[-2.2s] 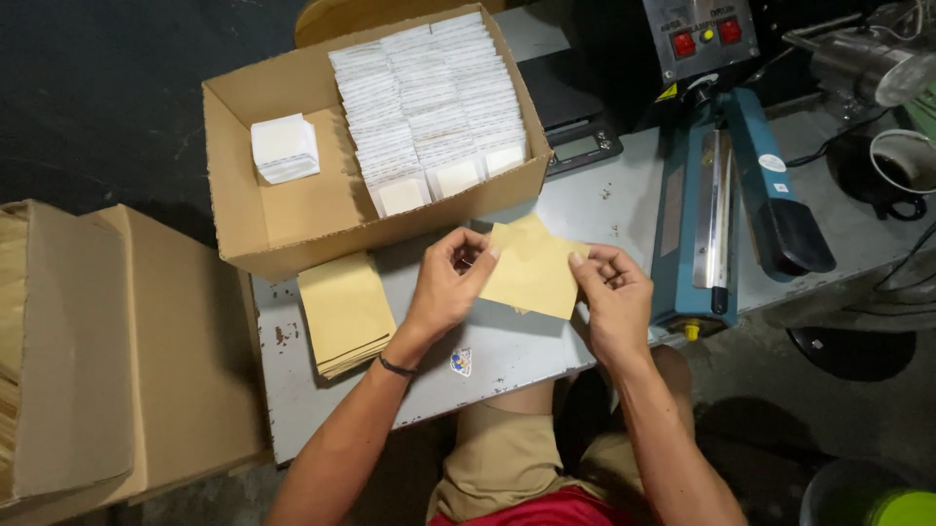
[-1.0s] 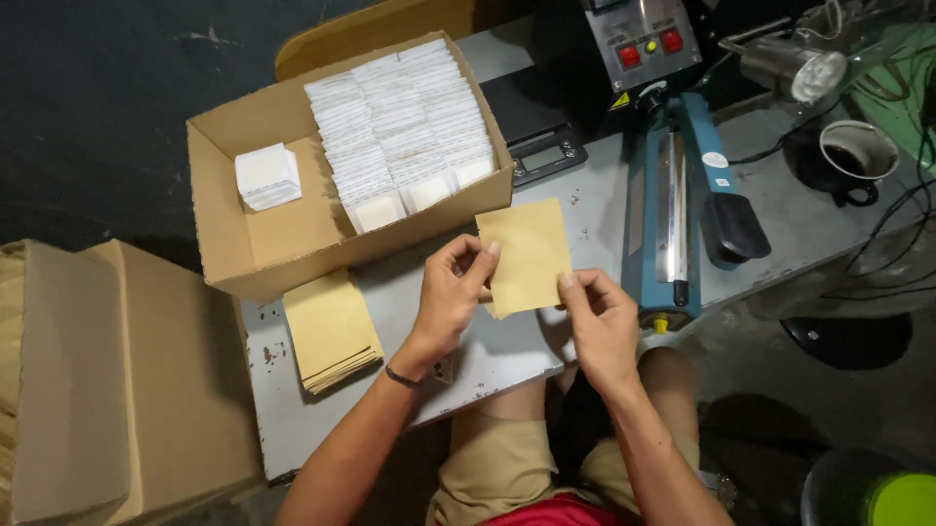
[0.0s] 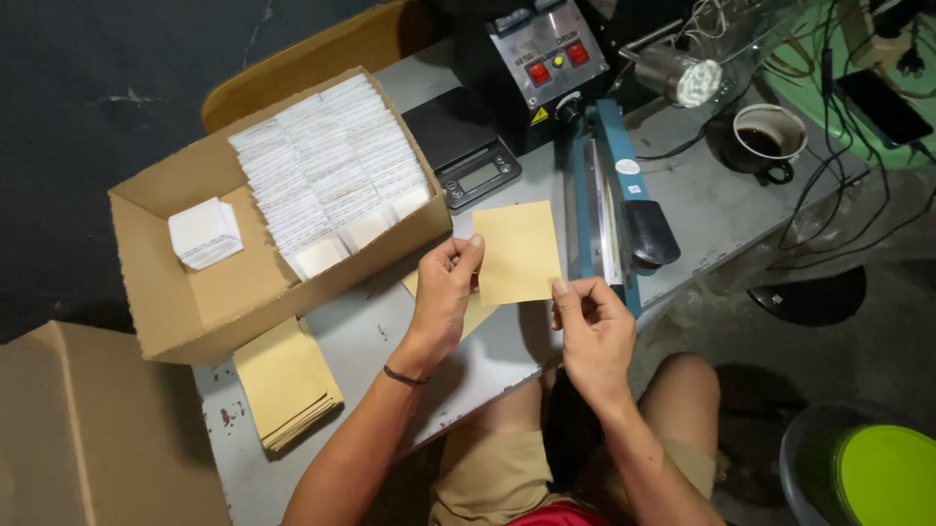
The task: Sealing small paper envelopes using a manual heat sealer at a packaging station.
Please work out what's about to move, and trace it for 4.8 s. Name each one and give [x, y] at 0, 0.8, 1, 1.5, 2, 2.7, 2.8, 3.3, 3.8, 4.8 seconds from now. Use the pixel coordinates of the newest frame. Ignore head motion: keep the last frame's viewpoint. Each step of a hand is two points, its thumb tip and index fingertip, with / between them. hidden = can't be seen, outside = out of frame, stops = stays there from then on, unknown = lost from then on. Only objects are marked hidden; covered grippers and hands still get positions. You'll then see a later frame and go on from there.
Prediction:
tan paper envelope: [516, 253] [561, 218] [571, 215] stops
blue heat sealer's lever arm: [632, 184] [632, 184] [632, 184] [632, 184] [632, 184] [635, 183] [635, 183] [626, 206] [625, 211] [624, 215]
left hand: [479, 242]/[484, 258] [525, 204]/[531, 221] [538, 200]/[544, 215] [542, 202]/[546, 213] [543, 200]/[547, 212] [540, 201]/[543, 215] [540, 202]/[543, 213] [545, 201]/[548, 215] [546, 199]/[549, 213] [539, 198]/[541, 197]
right hand: [559, 280]/[554, 301] [595, 291]/[634, 286] [578, 303]/[630, 273] [580, 302]/[633, 268] [580, 305]/[637, 260] [597, 286]/[655, 227] [599, 284]/[644, 230] [594, 304]/[625, 268] [595, 305]/[625, 275] [596, 306]/[622, 282]

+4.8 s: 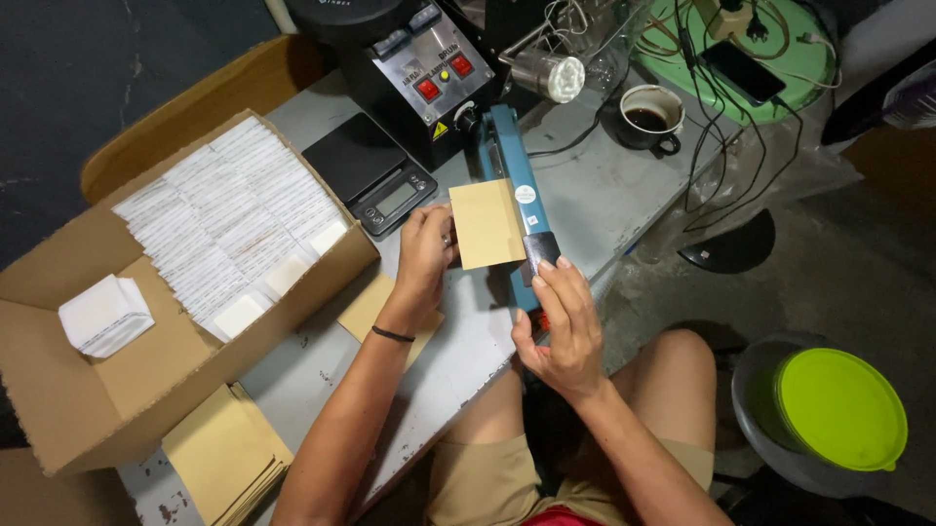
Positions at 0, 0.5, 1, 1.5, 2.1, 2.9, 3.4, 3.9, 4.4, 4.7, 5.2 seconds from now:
tan paper envelope: [487, 224] [487, 224] [488, 224] [488, 224] [488, 224] [424, 267] [359, 354] [326, 387] [270, 408] [248, 429] [179, 469]
blue heat sealer's lever arm: [529, 213] [529, 213] [531, 214] [531, 213] [532, 212] [533, 182] stops
left hand: [449, 211]/[452, 209] [451, 211]/[453, 209] [456, 210]/[465, 218] [464, 214]/[471, 222] [465, 215]/[470, 223] [393, 276]/[392, 280] [339, 335]/[324, 308] [264, 356]/[268, 357] [193, 392]/[201, 396] [155, 424]/[172, 424] [112, 523]/[127, 523]
right hand: [519, 308]/[534, 280] [519, 307]/[535, 279] [519, 307]/[535, 279] [519, 308]/[534, 280] [521, 305]/[537, 276] [441, 306]/[474, 246] [350, 330]/[345, 334] [353, 358]/[353, 364] [341, 382]/[337, 375] [263, 466]/[253, 464] [202, 472]/[202, 478]

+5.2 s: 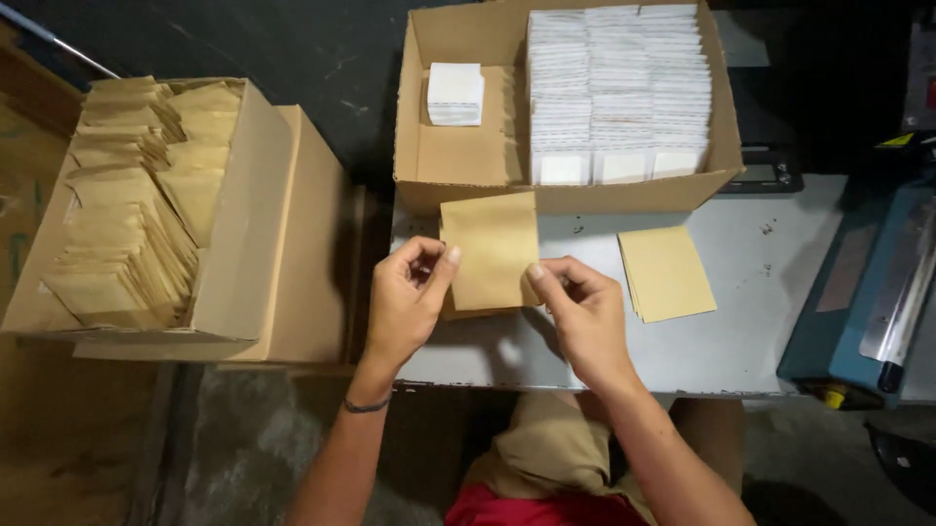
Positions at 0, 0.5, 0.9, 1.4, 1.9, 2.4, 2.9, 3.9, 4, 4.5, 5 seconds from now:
tan paper envelope: [667, 272] [667, 272] [667, 272] [667, 272] [667, 272] [667, 272] [669, 267] [671, 277] [675, 277] [708, 268] [755, 269]
left hand: [455, 253]/[455, 260] [445, 252]/[434, 273] [436, 250]/[428, 266] [432, 263]/[437, 264] [463, 257]/[463, 260] [632, 267]/[629, 235] [650, 274]/[641, 222] [662, 256]/[655, 235] [660, 248]/[660, 241] [675, 246]/[673, 255] [717, 248]/[701, 224]
right hand: [534, 270]/[526, 274] [501, 274]/[507, 284] [513, 264]/[518, 275] [507, 267]/[510, 247] [555, 276]/[553, 269] [669, 279]/[708, 263] [666, 286]/[722, 253] [718, 271]/[720, 277] [732, 270]/[727, 275] [722, 310]/[724, 306] [832, 313]/[809, 316]

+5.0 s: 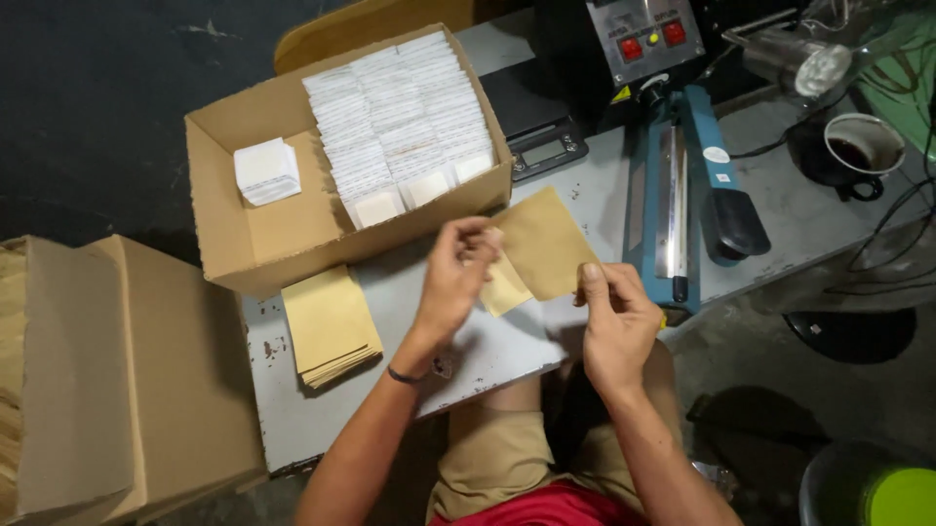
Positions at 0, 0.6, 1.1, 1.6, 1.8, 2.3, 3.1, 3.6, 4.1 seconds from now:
tan paper envelope: [546, 244] [585, 225] [608, 205] [647, 197] [646, 198] [646, 198] [654, 196] [646, 199] [643, 198]
blue heat sealer's lever arm: [721, 172] [721, 172] [721, 172] [721, 172] [721, 172] [721, 172] [721, 172] [711, 189] [701, 201]
left hand: [494, 242]/[484, 223] [558, 230]/[550, 248] [578, 198]/[573, 219] [619, 183]/[615, 202] [618, 185]/[615, 201] [615, 185]/[614, 201] [629, 179]/[608, 200] [619, 185]/[618, 199] [620, 185]/[617, 200]
right hand: [592, 265]/[578, 274] [638, 272]/[627, 285] [695, 273]/[696, 292] [649, 280]/[703, 241] [648, 279]/[705, 231] [643, 285]/[708, 228] [700, 271]/[816, 220] [670, 283]/[730, 240] [667, 292]/[718, 260]

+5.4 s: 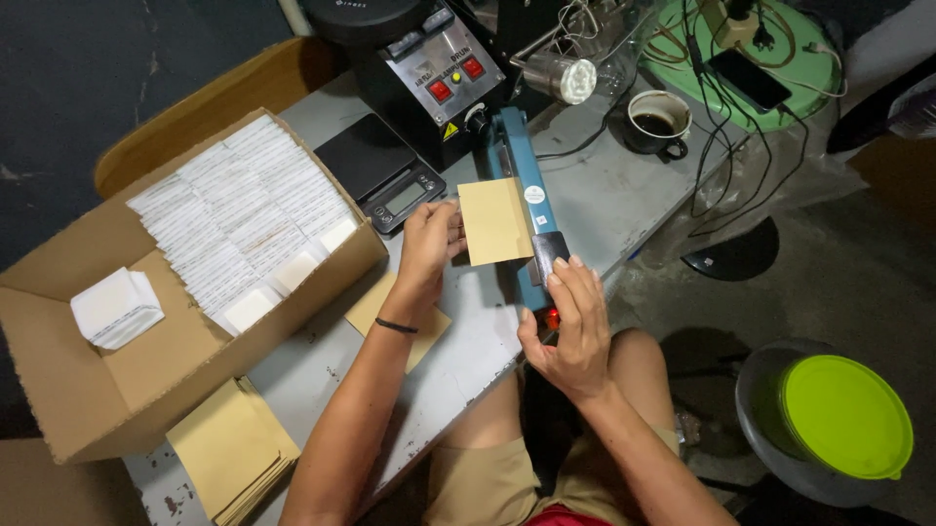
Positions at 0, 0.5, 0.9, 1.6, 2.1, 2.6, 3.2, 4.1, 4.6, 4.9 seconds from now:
tan paper envelope: [496, 221] [496, 221] [497, 221] [496, 219] [497, 220] [497, 220] [432, 264] [375, 315] [342, 322] [313, 339]
blue heat sealer's lever arm: [538, 213] [538, 213] [539, 214] [538, 213] [541, 214] [543, 199] [542, 183] stops
left hand: [455, 201]/[457, 205] [464, 204]/[469, 213] [473, 210]/[476, 220] [476, 214]/[480, 221] [476, 218]/[480, 225] [472, 216]/[477, 222] [409, 259]/[413, 268] [346, 343]/[350, 356] [297, 361]/[306, 367] [283, 377]/[293, 383]
right hand: [524, 306]/[551, 275] [525, 305]/[550, 276] [525, 306]/[550, 276] [525, 305]/[550, 276] [525, 305]/[550, 276] [532, 293]/[558, 255] [454, 303]/[443, 287] [388, 359]/[402, 325] [407, 355]/[425, 324] [358, 388]/[365, 374]

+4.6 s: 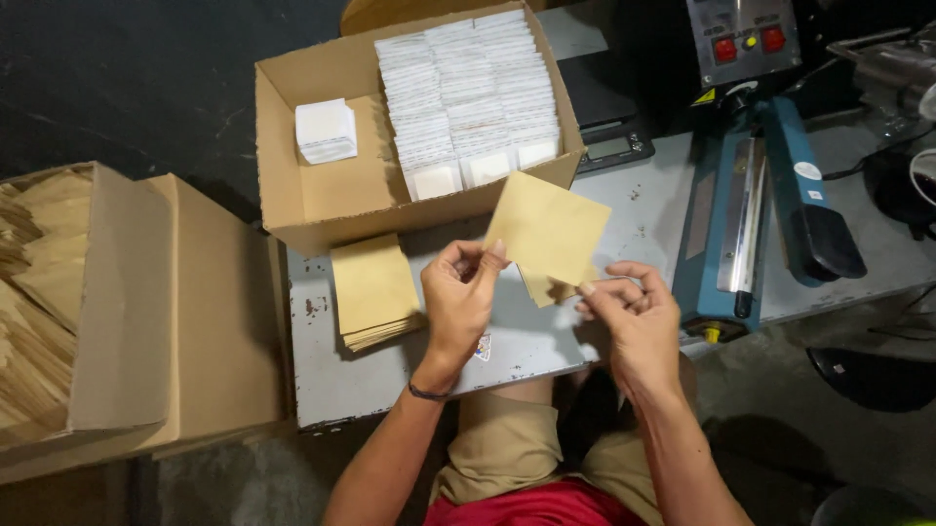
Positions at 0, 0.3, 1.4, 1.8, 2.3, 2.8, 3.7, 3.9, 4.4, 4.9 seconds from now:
tan paper envelope: [547, 228] [530, 229] [415, 260] [404, 286] [390, 319] [368, 283] stops
left hand: [501, 241]/[500, 251] [489, 249]/[488, 259] [376, 292]/[378, 304] [362, 303]/[364, 313] [338, 324]/[334, 326] [326, 296]/[311, 291] [311, 305]/[314, 304] [311, 304]/[314, 302] [327, 304]/[326, 297] [407, 283]/[407, 279]
right hand: [586, 287]/[612, 269] [540, 292]/[564, 282] [408, 310]/[433, 272] [416, 317]/[409, 317] [415, 308]/[411, 279] [374, 283]/[404, 268] [382, 277]/[392, 283] [381, 276]/[391, 281] [375, 287]/[373, 279] [508, 268]/[503, 260]

